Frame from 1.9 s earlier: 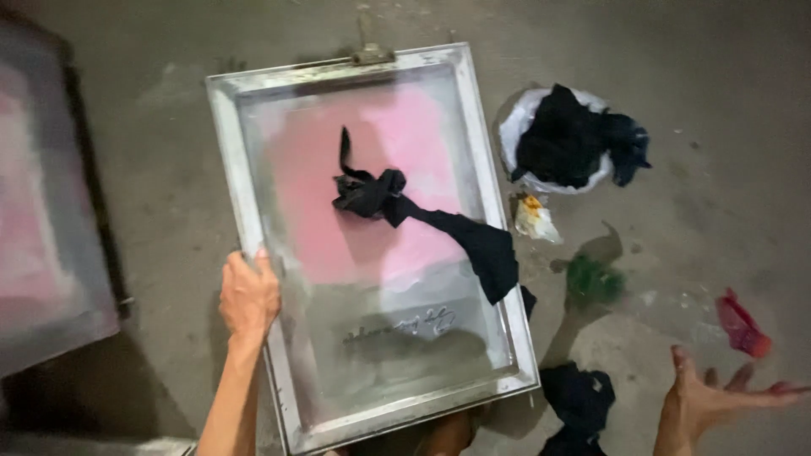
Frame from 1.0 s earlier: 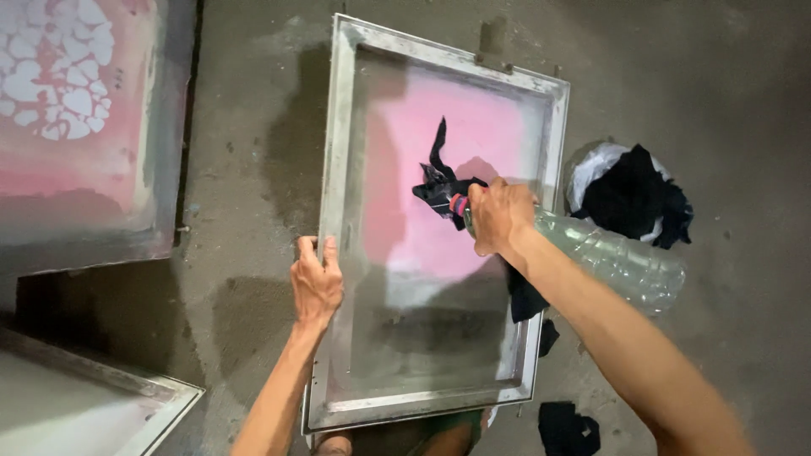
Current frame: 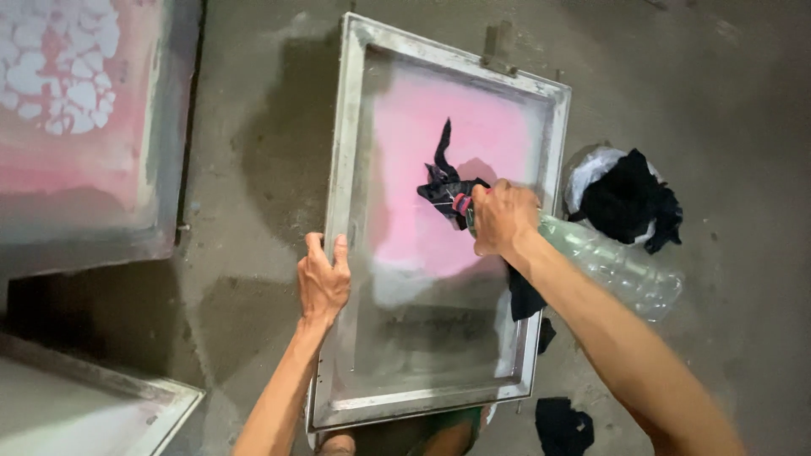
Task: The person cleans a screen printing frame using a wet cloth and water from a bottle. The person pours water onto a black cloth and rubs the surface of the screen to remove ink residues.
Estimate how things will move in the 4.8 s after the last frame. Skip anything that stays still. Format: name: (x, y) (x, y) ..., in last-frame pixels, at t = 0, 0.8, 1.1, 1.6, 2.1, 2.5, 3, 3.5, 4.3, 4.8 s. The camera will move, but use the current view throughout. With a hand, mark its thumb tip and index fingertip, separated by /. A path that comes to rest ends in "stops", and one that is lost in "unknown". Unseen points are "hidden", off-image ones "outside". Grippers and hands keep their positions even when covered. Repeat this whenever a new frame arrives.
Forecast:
metal screen printing frame: (440, 228) (451, 247) (448, 241) (444, 236) (446, 229) (454, 223) (461, 233) (461, 236) (456, 245) (456, 249)
long black cloth: (450, 196) (450, 196) (450, 196) (468, 213) (445, 241) (449, 246) (470, 227) (437, 255) (459, 223) (444, 202)
clear plastic bottle with red cap: (583, 253) (673, 384) (660, 404) (647, 387) stops
right hand: (487, 235)/(490, 211) (686, 385)/(697, 393) (649, 415)/(675, 445) (433, 216)/(451, 185) (454, 220)/(455, 197) (422, 219)/(433, 190) (435, 184)/(431, 155) (384, 221)/(369, 206) (414, 108)/(406, 95) (420, 136)/(412, 123)

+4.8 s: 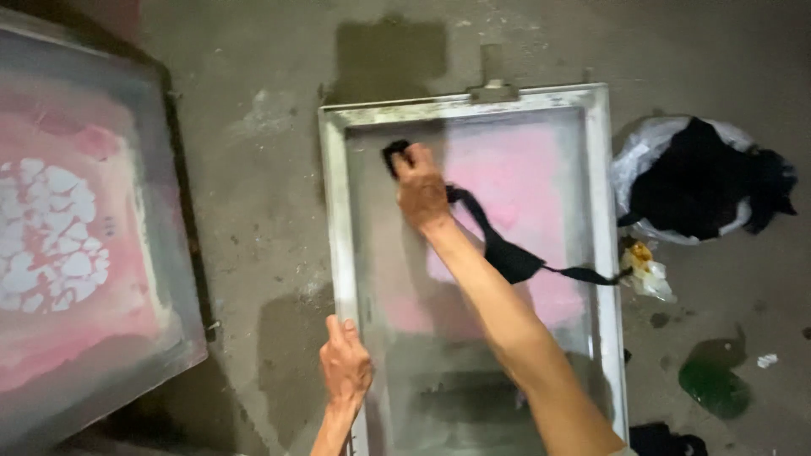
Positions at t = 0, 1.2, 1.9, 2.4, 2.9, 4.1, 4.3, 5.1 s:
long black cloth: (475, 215) (521, 227) (524, 255) (534, 242) (546, 339) (541, 311) (540, 302) (531, 263)
right hand: (420, 169)/(408, 158) (509, 209)/(496, 204) (564, 238)/(553, 213) (560, 239)/(538, 213) (567, 326)/(550, 303) (553, 325)/(555, 307) (555, 313)/(545, 295) (547, 271)/(533, 260)

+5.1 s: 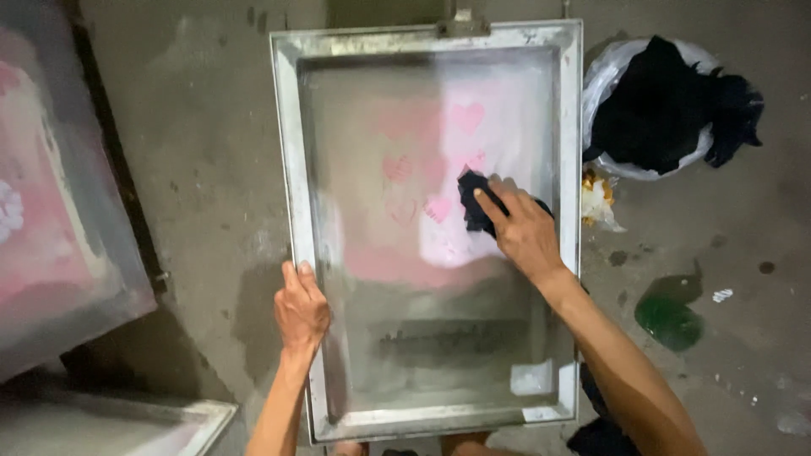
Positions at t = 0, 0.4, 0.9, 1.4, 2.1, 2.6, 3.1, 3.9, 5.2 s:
metal screen printing frame: (433, 234) (433, 240) (435, 231) (428, 241) (434, 246) (432, 244) (431, 238) (432, 237) (443, 253)
long black cloth: (482, 203) (426, 278) (522, 244) (522, 256) (490, 149) (377, 271) (363, 258) (336, 248) (444, 99)
right hand: (496, 210)/(481, 199) (447, 275)/(440, 261) (518, 265)/(514, 250) (530, 257)/(539, 242) (487, 156)/(490, 155) (491, 150)/(498, 138) (368, 256)/(368, 255) (347, 245)/(345, 237) (448, 140)/(441, 132)

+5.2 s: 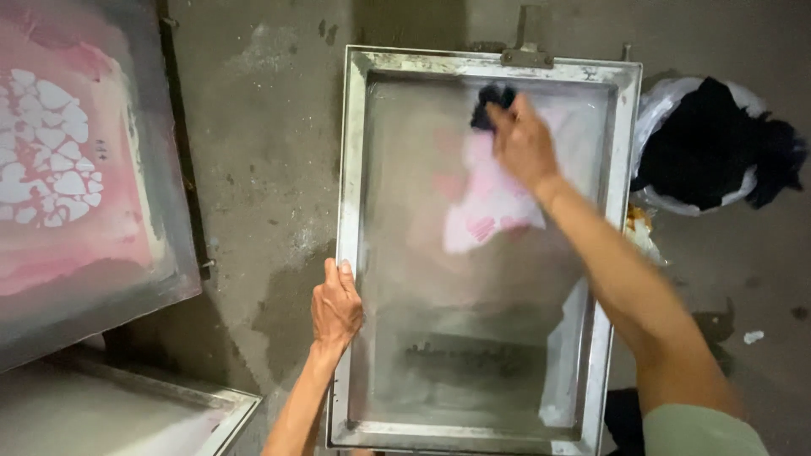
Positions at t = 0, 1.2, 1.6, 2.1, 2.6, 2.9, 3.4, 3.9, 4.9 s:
metal screen printing frame: (482, 256) (475, 264) (466, 279) (459, 267) (463, 266) (466, 269) (453, 259) (589, 354) (386, 233)
long black cloth: (493, 106) (547, 221) (556, 292) (693, 138) (694, 157) stops
triangular black cloth scrap: (600, 326) (600, 326) (600, 326) (600, 326) (600, 326) (600, 326) (600, 326) (600, 326) (577, 327)
small narrow black cloth strip: hidden hidden (510, 329) (481, 281) (586, 216) hidden hidden hidden hidden
left hand: (338, 264)/(342, 273) (342, 264)/(338, 279) (339, 270)/(338, 282) (330, 265)/(334, 274) (331, 267)/(333, 276) (333, 268)/(333, 278) (286, 244)/(290, 244) outside/(528, 434) (274, 453)/(244, 365)
right hand: (493, 146)/(487, 138) (555, 240)/(554, 217) (577, 306)/(578, 284) (652, 174)/(669, 157) (606, 239)/(605, 234) (686, 238)/(682, 240) (579, 307)/(596, 303) (639, 372)/(693, 370) (591, 322)/(592, 311)

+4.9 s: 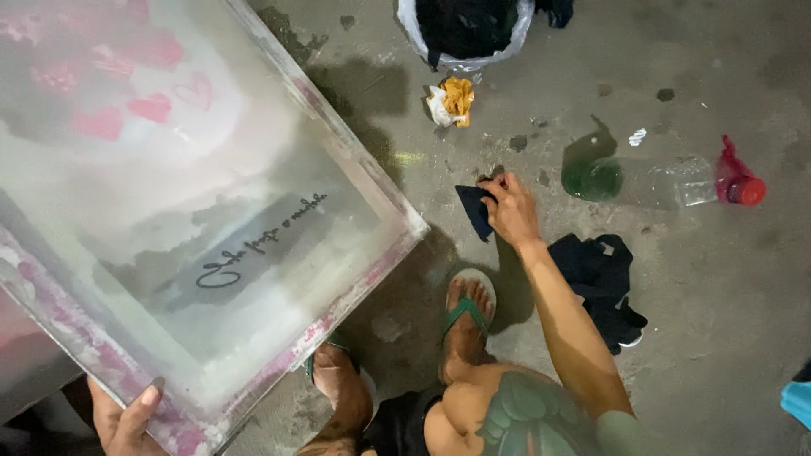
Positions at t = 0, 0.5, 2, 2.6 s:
metal screen printing frame: (177, 177) (262, 174) (294, 169) (294, 169)
clear plastic bottle with red cap: (661, 184) (661, 184) (661, 184) (574, 158)
triangular black cloth scrap: (476, 208) (492, 194) (358, 239) (259, 272)
left hand: (152, 389)/(103, 332) (223, 378)/(207, 328) (364, 248)/(342, 235) (24, 377)/(9, 379)
right hand: (486, 197)/(480, 187) (522, 173)/(526, 171) (574, 217)/(637, 231) (547, 185)/(586, 112)

